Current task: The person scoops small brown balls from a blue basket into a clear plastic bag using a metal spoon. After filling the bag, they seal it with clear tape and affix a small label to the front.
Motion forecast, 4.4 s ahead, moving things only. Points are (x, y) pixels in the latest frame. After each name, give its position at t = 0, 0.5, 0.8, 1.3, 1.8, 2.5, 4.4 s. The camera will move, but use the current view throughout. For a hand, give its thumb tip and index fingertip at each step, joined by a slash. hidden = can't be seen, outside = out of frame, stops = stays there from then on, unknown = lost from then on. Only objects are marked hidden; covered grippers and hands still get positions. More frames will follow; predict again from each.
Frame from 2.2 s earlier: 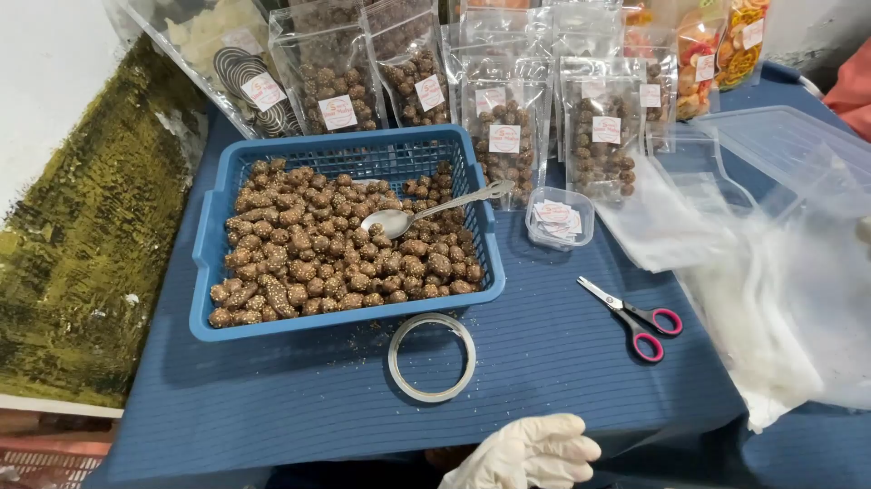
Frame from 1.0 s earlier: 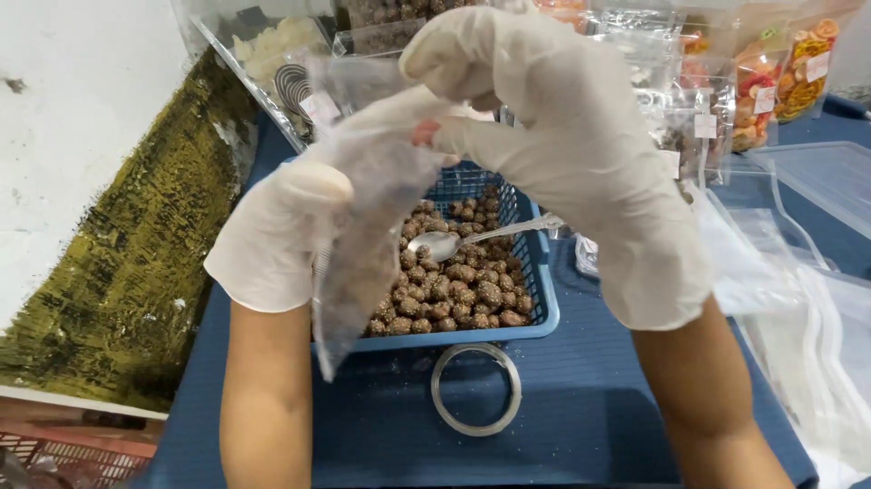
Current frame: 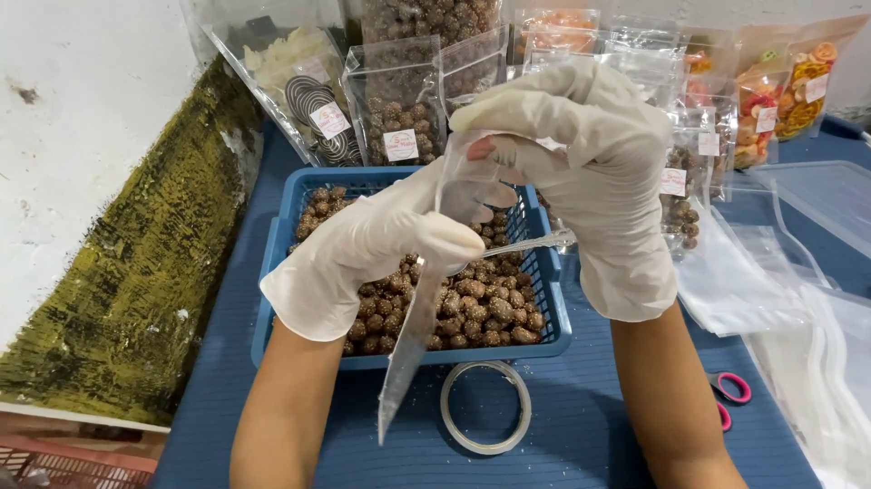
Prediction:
clear plastic zip bag: (435, 265) (433, 278) (399, 268) (368, 237) (354, 233) (333, 248) (324, 253)
metal spoon: (506, 249) (506, 249) (506, 249) (506, 249) (506, 249) (494, 227) (510, 207)
left hand: (472, 244)/(516, 144) (426, 183)/(496, 136) (461, 238)/(505, 122) (404, 299)/(407, 159) (393, 270)/(406, 200) (388, 272)/(385, 210) (390, 277)/(387, 202)
right hand: (452, 139)/(463, 121) (468, 136)/(490, 116) (513, 151)/(499, 172) (380, 252)/(334, 231) (462, 268)/(392, 217) (533, 214)/(523, 225) (553, 190)/(544, 189)

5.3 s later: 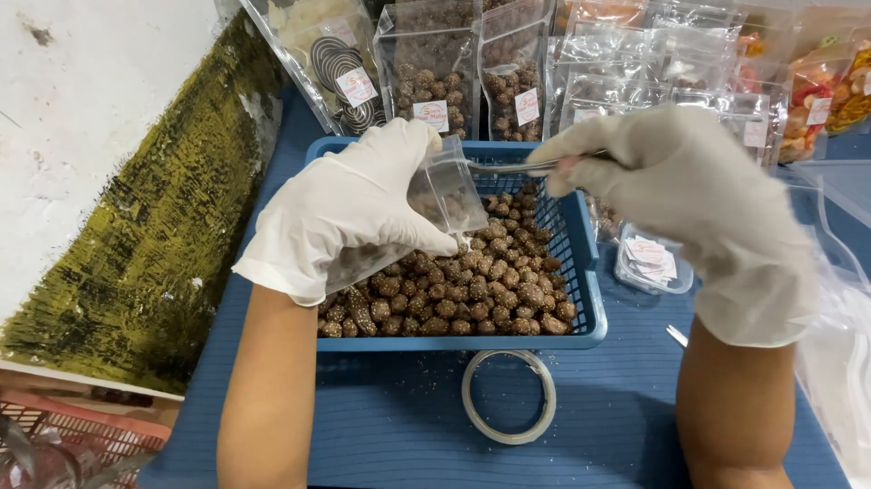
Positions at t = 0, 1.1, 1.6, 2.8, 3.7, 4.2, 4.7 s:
clear plastic zip bag: (388, 217) (369, 224) (359, 230) (359, 200) (369, 214) (328, 227) (355, 229)
metal spoon: (501, 168) (534, 211) (547, 182) (572, 151) (473, 203) (498, 185) (522, 192)
scooped portion of small brown balls: hidden (495, 233) (500, 196) (333, 240) (339, 257) hidden hidden
left hand: (454, 250)/(444, 145) (436, 255)/(422, 183) (443, 272)/(423, 189) (420, 218)/(405, 131) (430, 230)/(397, 124) (405, 242)/(383, 178) (428, 259)/(422, 190)
right hand: (562, 172)/(537, 169) (557, 184)/(556, 182) (589, 158)/(591, 159) (640, 138)/(643, 152) (499, 199)/(494, 203) (535, 179)/(523, 188) (581, 173)/(556, 192)

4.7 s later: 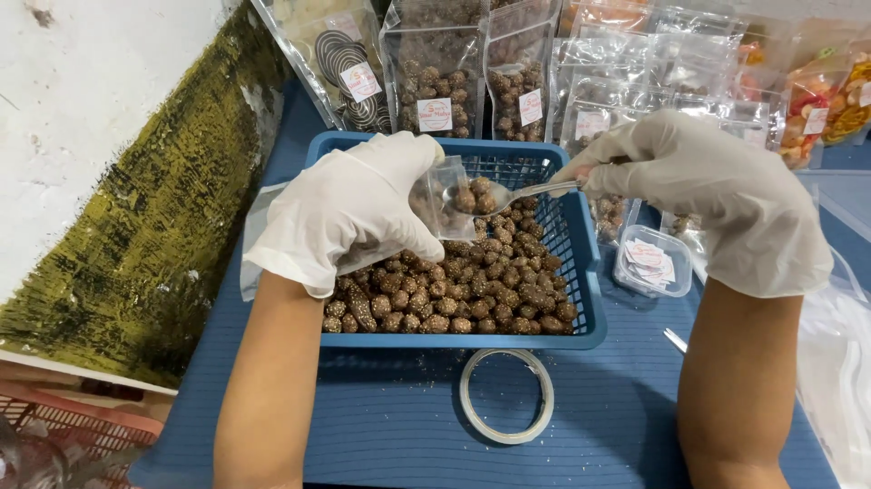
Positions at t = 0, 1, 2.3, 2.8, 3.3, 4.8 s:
clear plastic zip bag: (361, 224) (395, 210) (391, 213) (394, 210) (389, 209) (406, 234)
metal spoon: (528, 192) (578, 113) (553, 202) (525, 195) (524, 189) (504, 196)
scooped portion of small brown balls: hidden (357, 257) (357, 256) (359, 257) (355, 256) (385, 269)
left hand: (433, 256)/(428, 187) (476, 226)/(458, 113) (470, 224)/(452, 111) (469, 225)/(452, 114) (457, 221)/(451, 111) (484, 256)/(470, 141)
right hand: (588, 174)/(562, 193) (634, 127)/(630, 107) (583, 194)/(571, 202) (565, 176)/(542, 184) (564, 171)/(540, 176) (535, 194)/(502, 182)

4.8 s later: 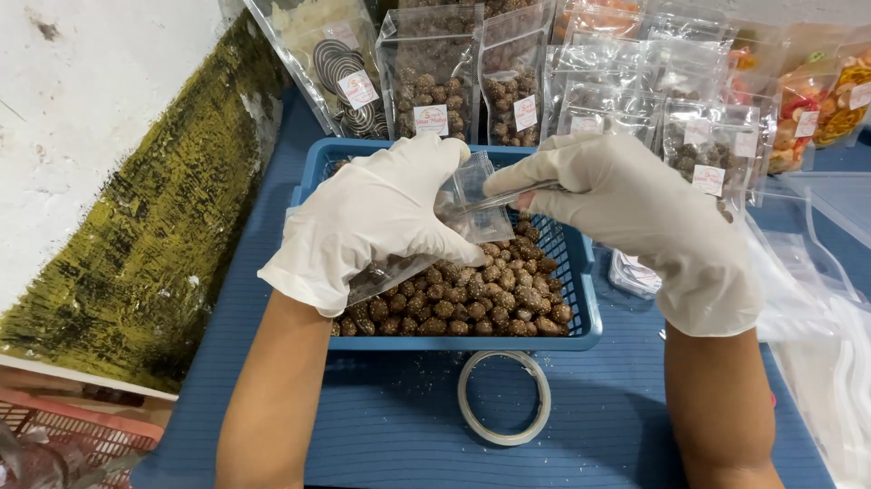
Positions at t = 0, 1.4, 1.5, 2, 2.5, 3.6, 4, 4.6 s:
clear plastic zip bag: (401, 238) (391, 215) (391, 215) (372, 213) (324, 223) (365, 101) (362, 119) (390, 125)
metal spoon: (497, 200) (510, 192) (502, 189) (486, 178) (532, 158) (534, 214) (523, 211) (521, 193)
scooped portion of small brown balls: (381, 272) (356, 265) (355, 265) (345, 258) (244, 243) (361, 186) (362, 204) (380, 218)
left hand: (478, 258)/(464, 146) (465, 233)/(448, 128) (465, 235)/(444, 123) (444, 227)/(412, 116) (415, 239)/(388, 173) (436, 75)/outside (437, 54)/outside (464, 77)/outside
right hand: (527, 197)/(495, 186) (546, 173)/(536, 190) (541, 172)/(525, 184) (522, 172)/(506, 176) (591, 149)/(575, 152) (679, 201)/(592, 182) (701, 203)/(581, 182) (563, 170)/(548, 193)

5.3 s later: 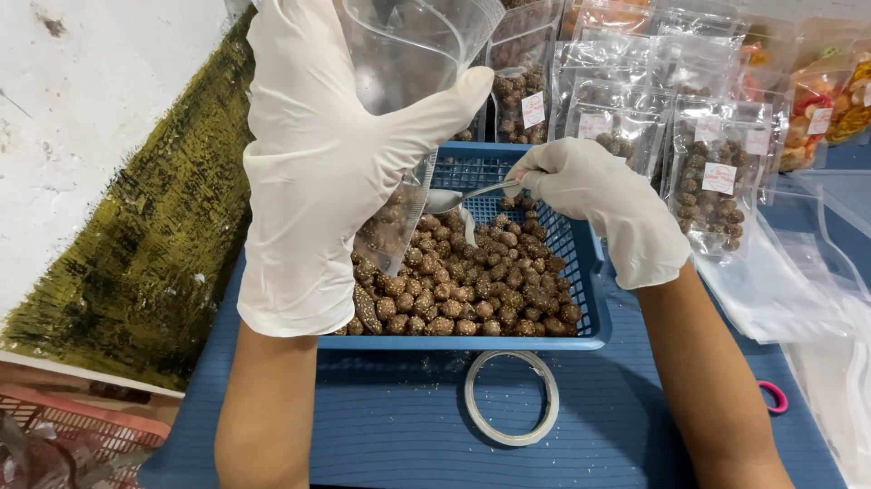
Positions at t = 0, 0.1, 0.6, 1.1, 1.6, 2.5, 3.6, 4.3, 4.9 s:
clear plastic zip bag: (401, 122) (402, 120) (401, 121) (397, 120) (303, 191) (345, 221) (420, 158) (414, 140) (484, 103)
metal spoon: (485, 190) (493, 186) (486, 186) (480, 189) (530, 158) (552, 162) (664, 53) (536, 191) hidden
scooped portion of small brown balls: (391, 217) (391, 216) (391, 222) (384, 225) (232, 220) (264, 236) (391, 245) (447, 216) (488, 157)
left hand: (479, 70)/outside (480, 70)/outside (482, 77)/outside (476, 80)/outside (420, 213)/(385, 104) (430, 248)/(413, 183) (504, 155)/(420, 15) (367, 95)/(326, 132) (500, 78)/(506, 15)
right hand: (536, 175)/(514, 188) (540, 172)/(521, 185) (525, 177)/(507, 190) (515, 176)/(506, 193) (588, 146)/(577, 162) (617, 144)/(610, 164) (753, 62)/(755, 54) (551, 130)/(574, 151) (489, 203)/(479, 175)

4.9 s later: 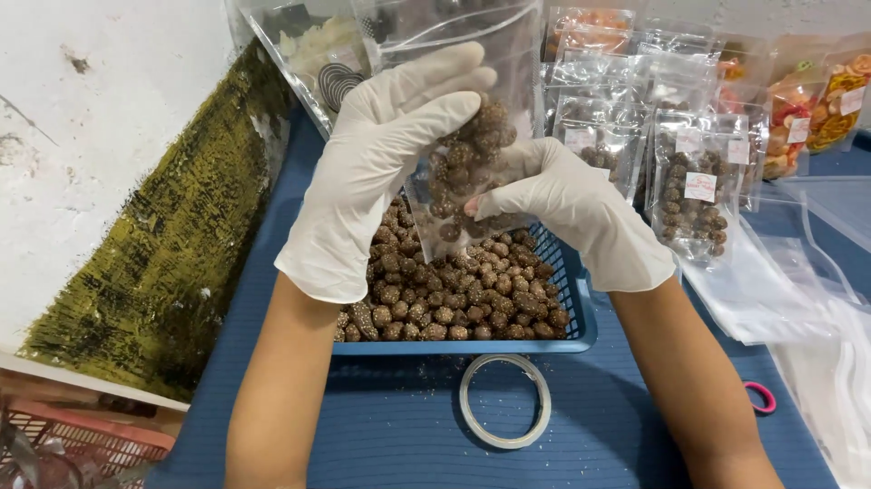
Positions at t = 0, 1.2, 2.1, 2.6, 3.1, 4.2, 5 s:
clear plastic zip bag: (460, 122) (337, 136) (384, 190) (397, 196) (369, 200) (380, 196) (359, 175)
metal spoon: hidden (504, 210) (527, 228) (536, 219) (544, 209) (530, 162) (499, 216)
scooped portion of small brown balls: (465, 170) (321, 217) hidden hidden hidden hidden hidden
left hand: (468, 101)/(473, 47) (357, 154)/(355, 31) (448, 223)/(428, 89) (467, 226)/(439, 98) (463, 228)/(417, 101) (460, 231)/(438, 108) (449, 205)/(405, 82)
right hand: (471, 212)/(462, 186) (523, 220)/(504, 202) (559, 225)/(570, 239) (566, 232)/(564, 249) (564, 221)/(543, 206) (587, 179)/(565, 154) (525, 215)/(510, 209)

